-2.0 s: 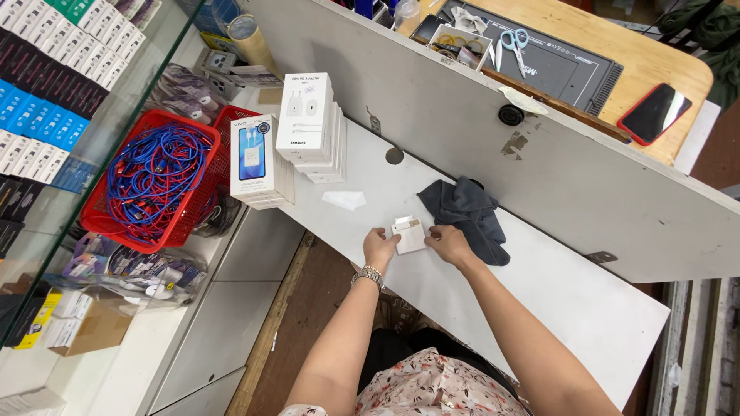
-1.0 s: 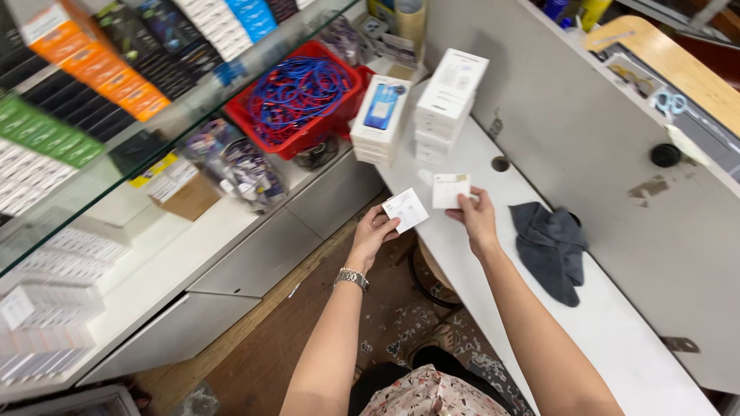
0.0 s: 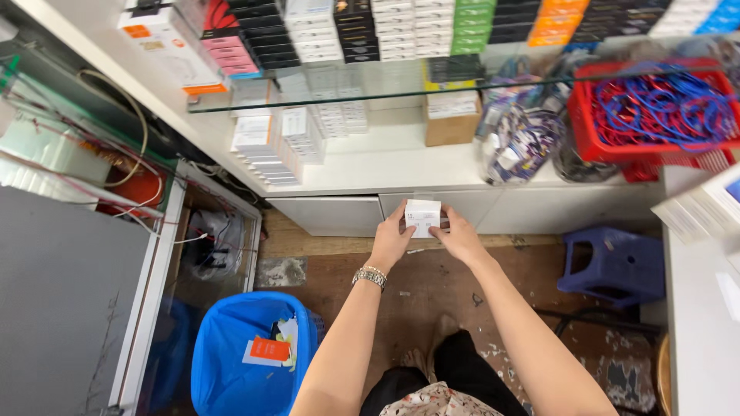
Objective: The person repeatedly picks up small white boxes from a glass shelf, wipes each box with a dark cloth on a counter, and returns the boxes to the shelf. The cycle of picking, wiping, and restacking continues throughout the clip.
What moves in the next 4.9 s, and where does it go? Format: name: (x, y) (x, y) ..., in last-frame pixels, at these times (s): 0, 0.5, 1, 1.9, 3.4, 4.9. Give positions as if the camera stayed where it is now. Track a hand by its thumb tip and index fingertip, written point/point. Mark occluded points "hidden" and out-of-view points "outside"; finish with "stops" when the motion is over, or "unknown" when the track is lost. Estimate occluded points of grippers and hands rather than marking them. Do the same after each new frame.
small white box with tan sticker: (424, 206) (358, 179) (333, 147) hidden hidden hidden
small white box: (422, 222) (355, 191) (331, 156) (324, 136) hidden hidden
left hand: (414, 227)/(405, 198) (352, 199)/(346, 190) (320, 177)/(317, 176) (320, 158)/(317, 155) (443, 146)/(447, 145) outside
right hand: (431, 230)/(440, 207) (365, 200)/(375, 182) (335, 167)/(348, 153) (328, 143)/(336, 137) (453, 150)/(453, 145) outside

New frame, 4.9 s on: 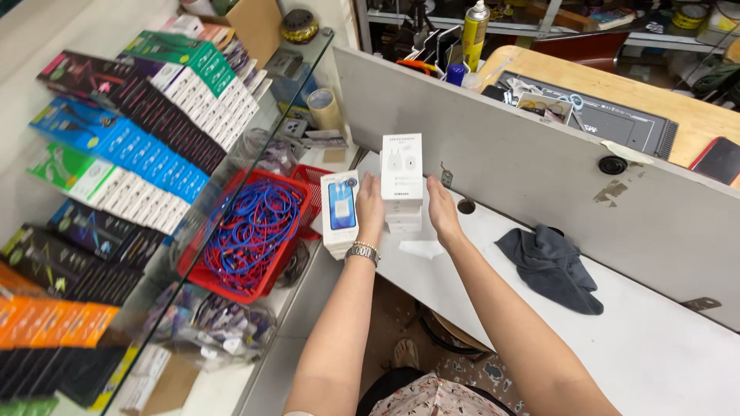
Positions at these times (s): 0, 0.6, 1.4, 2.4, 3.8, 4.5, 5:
dark grey cloth: (550, 266) (550, 266) (495, 195) (518, 217) (542, 243) (449, 201) (481, 203)
white Samsung adapter box: (401, 168) (460, 169) (506, 232) (516, 221) (492, 266) (494, 279) (494, 279)
white Samsung adapter box: hidden (393, 177) (393, 177) (393, 177) (393, 177) (402, 168) (449, 189)
left hand: (375, 177)/(370, 173) (438, 162)/(449, 164) (468, 203)/(486, 203) (499, 241)/(491, 222) (482, 251)/(463, 239) (423, 190)/(383, 160) (436, 185)/(427, 182)
right hand: (431, 180)/(426, 177) (493, 193)/(477, 184) (491, 211)/(498, 189) (537, 198)/(542, 193) (553, 230)/(567, 220) (459, 183)/(462, 175) (480, 187)/(482, 170)

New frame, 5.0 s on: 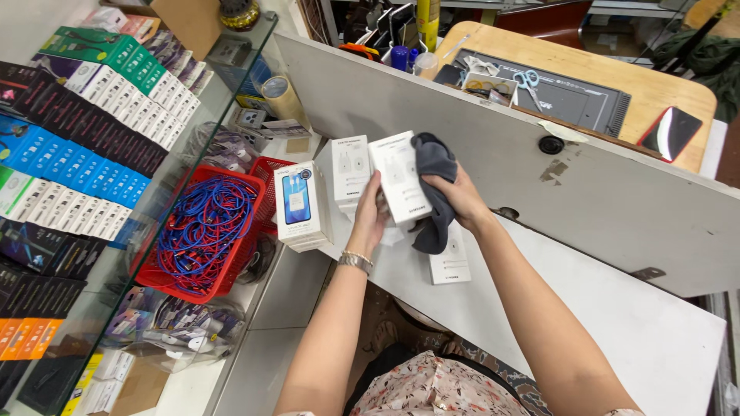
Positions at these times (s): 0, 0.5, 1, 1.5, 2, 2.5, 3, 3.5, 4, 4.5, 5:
dark grey cloth: (435, 191) (449, 208) (464, 224) (452, 230) (477, 235) (517, 229) (416, 205) (379, 197) (342, 222) (352, 215) (391, 224)
white Samsung adapter box: (400, 177) (432, 221) (449, 248) (439, 251) (439, 225) (448, 249) (444, 260) stops
white Samsung adapter box: (350, 169) (350, 169) (350, 169) (350, 169) (350, 169) (350, 169) (343, 167) (357, 203) (358, 248) (353, 237) (361, 240)
left hand: (381, 176)/(377, 170) (421, 202)/(428, 199) (449, 260)/(442, 229) (443, 262)/(436, 237) (417, 210)/(419, 210) (437, 235)/(418, 226) (367, 192)/(315, 167) (335, 197)/(330, 192) (339, 218)/(342, 207) (361, 250)/(348, 223) (360, 236)/(345, 216)
right hand: (426, 177)/(431, 156) (453, 222)/(457, 184) (470, 215)/(471, 202) (462, 227)/(468, 208) (486, 239)/(494, 222) (526, 223)/(533, 213) (431, 185)/(422, 186) (377, 197)/(377, 189) (363, 239)/(358, 197) (358, 216)/(357, 199) (390, 201)/(383, 204)

